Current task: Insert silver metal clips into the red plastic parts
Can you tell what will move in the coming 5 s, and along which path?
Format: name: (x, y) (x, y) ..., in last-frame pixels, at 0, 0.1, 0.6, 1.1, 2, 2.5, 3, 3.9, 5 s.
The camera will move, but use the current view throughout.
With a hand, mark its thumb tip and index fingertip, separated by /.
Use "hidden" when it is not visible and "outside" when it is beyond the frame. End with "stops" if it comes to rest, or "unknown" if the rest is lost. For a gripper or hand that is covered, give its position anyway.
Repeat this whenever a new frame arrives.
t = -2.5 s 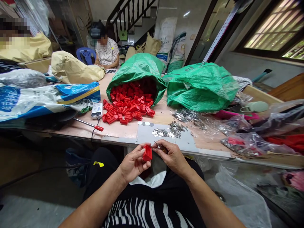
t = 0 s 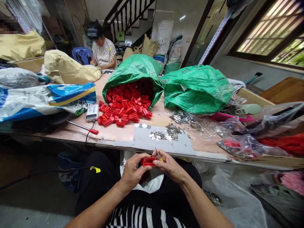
red plastic part: (148, 162) (148, 162) (143, 156) (143, 155) (144, 148) (144, 147) (141, 144) (141, 143) (146, 154)
small yellow-handled metal tool: (159, 156) (158, 155) hidden hidden (155, 150) (157, 145) (152, 146) hidden hidden
left hand: (151, 167)/(151, 157) (149, 167)/(149, 158) (144, 157)/(141, 150) (144, 156)/(141, 150) (144, 147)/(144, 138) (146, 148)/(144, 139) (144, 148)/(145, 138) (143, 147)/(145, 140) (142, 148)/(146, 149)
right hand: (154, 161)/(154, 156) (154, 162)/(153, 157) (159, 138)/(158, 136) (157, 138)/(157, 138) (151, 151)/(150, 153) (153, 149)/(151, 146) (150, 148)/(148, 146) (148, 149)/(146, 149) (154, 157)/(147, 154)

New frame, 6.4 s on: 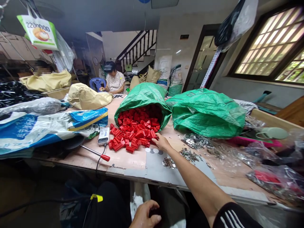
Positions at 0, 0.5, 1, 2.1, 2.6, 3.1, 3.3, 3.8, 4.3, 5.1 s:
red plastic part: hidden hidden (146, 145) (156, 199) (162, 195) (163, 195) (164, 198) (166, 203) (165, 203) (168, 210)
small yellow-handled metal tool: hidden hidden hidden hidden hidden (180, 189) (175, 194) (180, 194) (185, 194) (180, 203)
left hand: (159, 219)/(160, 208) (158, 219)/(160, 208) (157, 198)/(155, 194) (163, 203)/(153, 191) (167, 203)/(158, 188) (167, 198)/(165, 191) (165, 199)/(167, 193) (166, 202)/(169, 196) (167, 204)/(167, 196) (173, 216)/(174, 206)
right hand: (153, 139)/(153, 136) (145, 149)/(144, 146) (150, 149)/(147, 149) (191, 169)/(190, 167) (195, 167)/(195, 167) (174, 192)/(175, 193) (171, 196)/(173, 198) (176, 201)/(174, 203) (177, 198)/(173, 194) (174, 209)/(173, 199)

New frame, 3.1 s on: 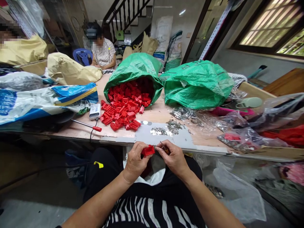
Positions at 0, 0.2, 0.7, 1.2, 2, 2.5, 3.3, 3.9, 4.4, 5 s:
red plastic part: (148, 151) (148, 153) (150, 156) (149, 156) (151, 160) (152, 163) (145, 152) (145, 151) stops
small yellow-handled metal tool: (162, 146) (158, 150) (162, 150) (166, 150) (161, 155) (161, 158) hidden hidden hidden hidden
left hand: (151, 152)/(149, 148) (150, 154)/(151, 149) (150, 156)/(153, 151) (151, 156)/(151, 151) (155, 163)/(155, 157) (156, 172)/(153, 160) (148, 155)/(144, 146) (148, 153)/(145, 144) stops
right hand: (157, 148)/(158, 149) (155, 151)/(156, 152) (158, 154)/(156, 155) (159, 152)/(157, 151) (155, 159)/(156, 154) (157, 167)/(156, 161) (163, 134)/(161, 132) (163, 132)/(163, 132) (163, 133)/(163, 135) (162, 134)/(161, 134)

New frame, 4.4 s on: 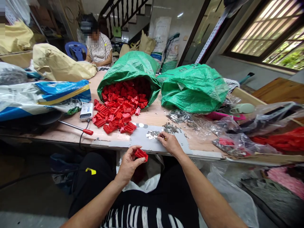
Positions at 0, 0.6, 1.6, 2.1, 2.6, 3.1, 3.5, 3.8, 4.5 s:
red plastic part: (141, 155) (141, 156) (143, 152) (142, 150) (139, 144) (139, 143) (139, 143) (139, 144) (137, 152)
small yellow-handled metal tool: hidden hidden (155, 150) (155, 148) (150, 147) (148, 148) (147, 148) hidden hidden
left hand: (145, 158)/(141, 148) (146, 159)/(142, 148) (146, 154)/(146, 143) (145, 152)/(142, 143) (142, 147)/(143, 138) (142, 147)/(143, 138) (142, 147)/(143, 138) (142, 147)/(143, 140) (139, 148)/(136, 149)
right hand: (159, 137)/(159, 139) (158, 138)/(157, 138) (148, 153)/(150, 152) (152, 150)/(150, 149) (148, 148)/(145, 147) (147, 149)/(144, 148) (148, 148)/(144, 148) (146, 148)/(144, 148) (147, 156)/(143, 145)

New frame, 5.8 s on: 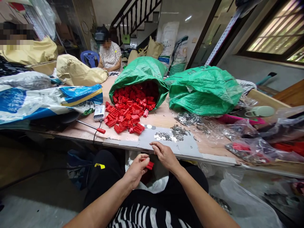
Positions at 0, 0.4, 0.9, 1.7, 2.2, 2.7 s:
red plastic part: (136, 130) (135, 131) (147, 160) (154, 161) (155, 154) (154, 154)
small yellow-handled metal tool: hidden hidden (152, 156) (165, 150) (174, 147) (162, 154)
left hand: (150, 158)/(148, 157) (147, 159)/(148, 158) (144, 155)/(150, 157) (152, 161)/(150, 155) (158, 159)/(153, 150) (157, 160)/(156, 150)
right hand: (153, 146)/(150, 145) (139, 136)/(138, 132) (151, 159)/(146, 157) (176, 140)/(175, 140) (166, 147)/(167, 147) (160, 154)/(158, 155)

